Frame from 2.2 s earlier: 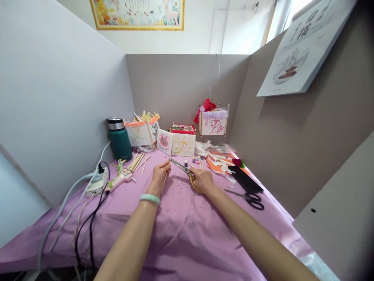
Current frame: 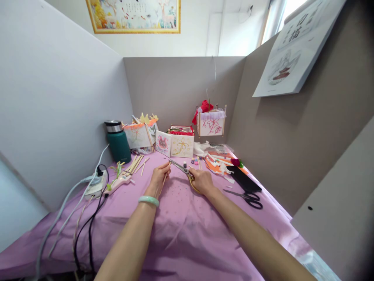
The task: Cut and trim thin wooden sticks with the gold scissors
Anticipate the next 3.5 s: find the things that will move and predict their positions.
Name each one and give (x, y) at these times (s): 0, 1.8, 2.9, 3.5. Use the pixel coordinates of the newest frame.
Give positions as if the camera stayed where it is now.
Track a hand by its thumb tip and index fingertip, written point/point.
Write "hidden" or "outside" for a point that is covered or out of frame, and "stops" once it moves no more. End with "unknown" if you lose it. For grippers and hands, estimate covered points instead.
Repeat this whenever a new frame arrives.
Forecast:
gold-handled scissors: (187, 173) (205, 164) (206, 165) (219, 152)
thin wooden stick: (165, 178) (192, 167) (190, 168) (199, 157)
left hand: (173, 166)/(173, 163) (163, 165)/(161, 170) (139, 252)/(144, 233) (146, 240)/(152, 235)
right hand: (189, 175)/(189, 173) (199, 166)/(200, 163) (200, 167)/(201, 164) (210, 159)/(213, 157)

